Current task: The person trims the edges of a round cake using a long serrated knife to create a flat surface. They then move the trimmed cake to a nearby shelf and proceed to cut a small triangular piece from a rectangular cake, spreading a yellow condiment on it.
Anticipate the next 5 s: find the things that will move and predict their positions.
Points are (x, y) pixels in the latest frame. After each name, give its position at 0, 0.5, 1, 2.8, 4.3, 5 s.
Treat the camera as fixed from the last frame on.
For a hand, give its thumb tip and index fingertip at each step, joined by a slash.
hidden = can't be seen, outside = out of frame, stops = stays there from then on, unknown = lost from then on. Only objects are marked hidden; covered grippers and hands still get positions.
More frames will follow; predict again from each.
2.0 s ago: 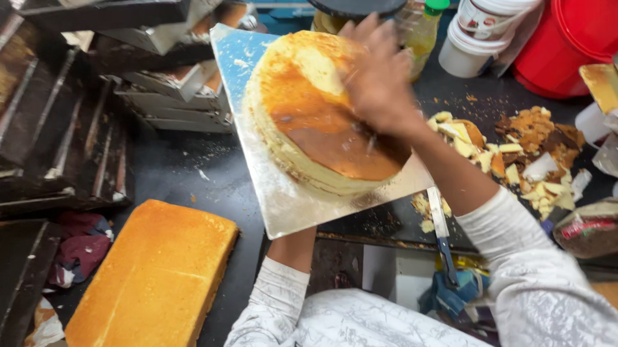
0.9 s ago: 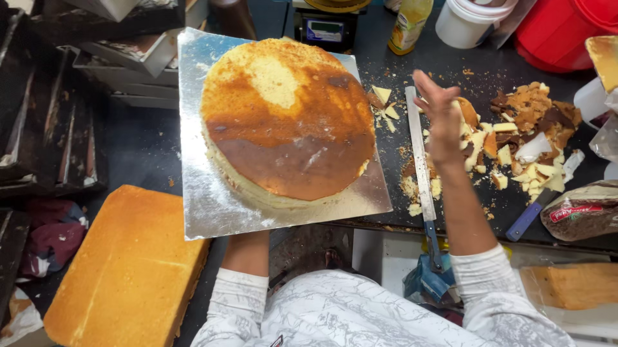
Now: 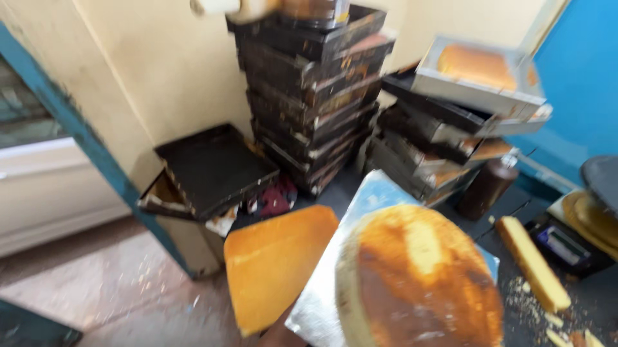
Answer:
round layered cake on silver board: (420, 284) (413, 235) (503, 107) hidden hidden hidden
long serrated knife with blue handle: hidden hidden hidden hidden outside (377, 258)
left hand: (297, 220)/(331, 218) (320, 180)/(356, 185) (410, 36)/(433, 71) (328, 209)/(328, 191) (358, 284)/(353, 250) (354, 281)/(350, 249)
right hand: (498, 302)/(473, 288) (539, 278)/(514, 260) outside (554, 309)/(561, 304) outside (383, 318)/(391, 306)

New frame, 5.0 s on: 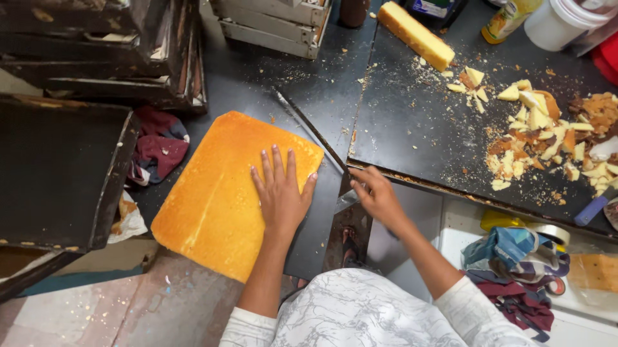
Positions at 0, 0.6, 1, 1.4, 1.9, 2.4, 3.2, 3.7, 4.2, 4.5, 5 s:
long serrated knife with blue handle: (323, 145) (362, 124) (364, 144) (351, 151) (355, 147) (409, 151) (514, 135) (501, 142) (495, 152) stops
pile of cake scraps: (550, 135) (550, 135) (550, 135) (550, 135) (550, 135) (550, 135) (564, 135) (549, 142) stops
left hand: (312, 176)/(287, 150) (310, 178)/(284, 152) (312, 179)/(288, 153) (315, 177)/(290, 151) (319, 177)/(293, 151) (315, 180)/(288, 153) (315, 179)/(290, 154) (315, 175)/(288, 152) (289, 195)/(268, 170) (198, 250)/(157, 257) (200, 249)/(171, 249)
right hand: (352, 183)/(351, 168) (373, 158)/(374, 149) (359, 172)/(364, 164) (346, 177)/(350, 172) (348, 172)/(353, 167) (409, 163)/(413, 157) (512, 151)/(517, 144) (507, 160)/(508, 152) (456, 136)/(462, 130) (347, 171)/(347, 165) (307, 201)/(305, 198)

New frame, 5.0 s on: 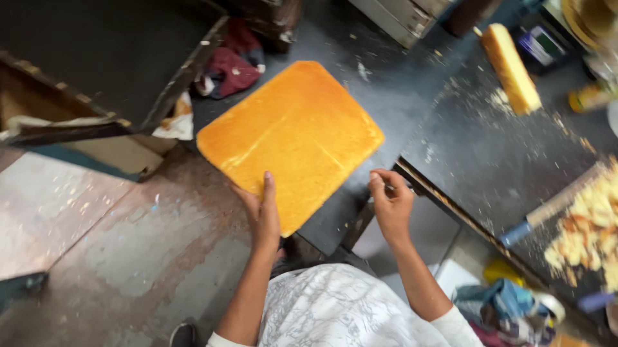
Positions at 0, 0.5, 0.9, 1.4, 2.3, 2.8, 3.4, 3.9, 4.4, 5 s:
right hand: (377, 173)/(375, 170) (474, 179)/(469, 168) outside outside outside outside outside outside unknown

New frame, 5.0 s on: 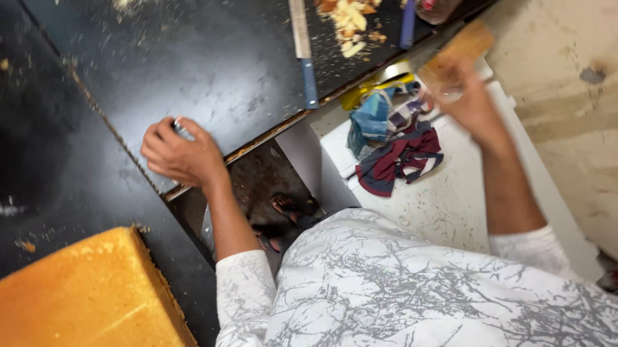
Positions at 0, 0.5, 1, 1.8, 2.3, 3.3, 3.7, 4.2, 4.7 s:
maroon striped cloth: (399, 159) (403, 154) (402, 140) (402, 133) (465, 48) (391, 75) stops
left hand: (179, 122)/(170, 124) (183, 120)/(171, 121) (194, 125)/(178, 122) (187, 121)/(174, 120) (185, 117)/(170, 116) (173, 121)/(163, 119) (168, 123)/(161, 116) (164, 120)/(157, 116) (176, 132)/(164, 130)
right hand: (420, 93)/(438, 57) (394, 156)/(404, 144) (379, 145)/(425, 99) (398, 143)/(437, 115) (466, 53)/(469, 40) (457, 84)/(468, 84) (459, 70)/(467, 66) (431, 134)/(437, 127) (448, 120)/(461, 115)

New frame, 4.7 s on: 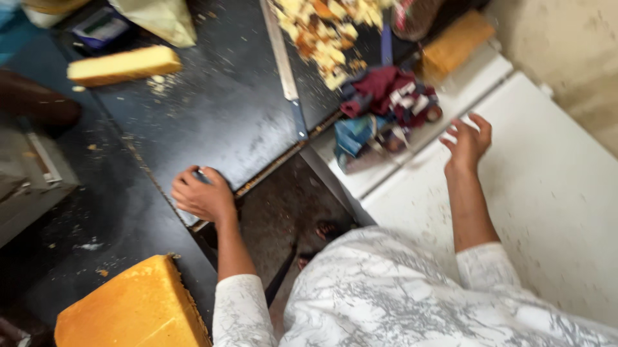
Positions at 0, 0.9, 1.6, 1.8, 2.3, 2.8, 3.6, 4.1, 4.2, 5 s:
small triangular cake piece: hidden hidden hidden hidden hidden hidden outside outside outside (268, 123)
left hand: (205, 170)/(196, 170) (205, 168)/(197, 168) (207, 166)/(200, 167) (204, 165)/(198, 165) (204, 166)/(197, 167) (203, 162)/(196, 162) stops
right hand: (457, 122)/(471, 115) (387, 79)/(395, 64) (367, 88)/(369, 77) (374, 93)/(376, 83) (376, 93)/(376, 86) (356, 51)/(353, 46) outside outside outside outside

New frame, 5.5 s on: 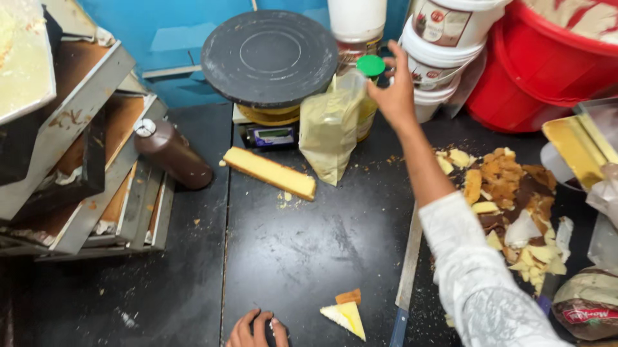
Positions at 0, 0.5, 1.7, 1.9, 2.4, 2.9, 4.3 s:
bottle of yellow syrup: (365, 104) (412, 156) outside (277, 346) (285, 333) (288, 335) (291, 333)
green bottle cap: (371, 66) (445, 127) (428, 338) outside outside outside outside
left hand: (271, 322)/(266, 318) (279, 314)/(266, 301) outside outside/(252, 343) outside/(267, 330) outside/(272, 330) outside/(272, 331)
right hand: (364, 84)/(389, 53) (425, 132)/(451, 114) (416, 334)/(422, 314) (405, 346)/(413, 325) (414, 345)/(428, 330) (413, 346)/(428, 331) outside/(429, 329)

